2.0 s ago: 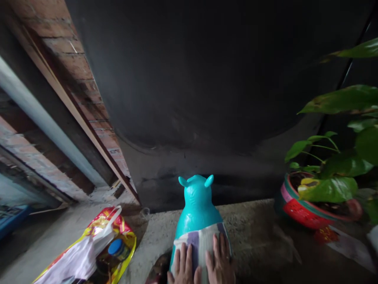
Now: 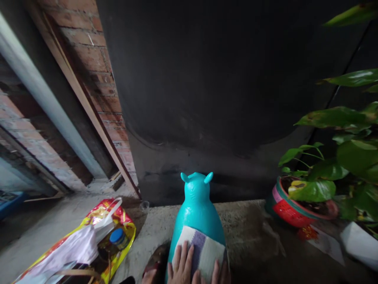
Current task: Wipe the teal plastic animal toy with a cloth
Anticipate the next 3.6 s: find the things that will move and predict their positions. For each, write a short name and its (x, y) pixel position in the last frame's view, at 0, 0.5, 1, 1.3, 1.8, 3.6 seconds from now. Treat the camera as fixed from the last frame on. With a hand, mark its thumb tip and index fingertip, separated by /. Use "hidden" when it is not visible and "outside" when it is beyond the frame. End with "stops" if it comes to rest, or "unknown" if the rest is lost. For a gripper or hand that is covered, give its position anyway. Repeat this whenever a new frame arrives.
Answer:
white and purple striped cloth: (200, 254) (197, 238) (196, 241) (195, 231) (197, 244) (196, 231)
left hand: (193, 270)/(192, 247) (188, 246)/(184, 232) (186, 251)/(183, 236) (185, 239)/(182, 226) (187, 256)/(183, 239) (187, 232)/(182, 221)

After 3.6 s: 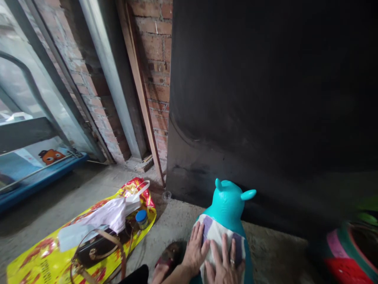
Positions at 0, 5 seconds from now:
white and purple striped cloth: (217, 245) (217, 260)
right hand: (210, 260)/(212, 242) (218, 266)/(230, 255)

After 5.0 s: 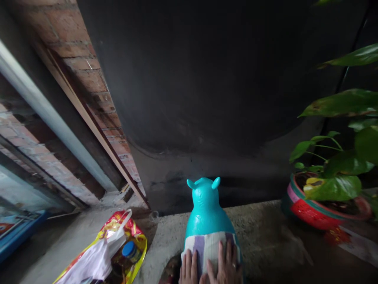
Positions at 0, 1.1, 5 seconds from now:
white and purple striped cloth: (209, 254) (210, 232) (207, 248)
right hand: (211, 259)/(220, 243) (221, 227)/(224, 217) unknown

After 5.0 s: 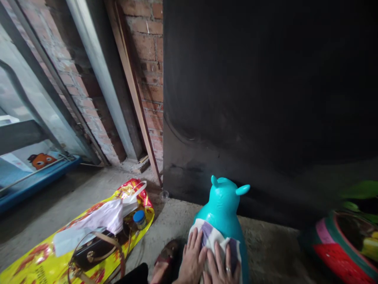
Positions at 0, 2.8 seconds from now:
white and purple striped cloth: (214, 248) (204, 253)

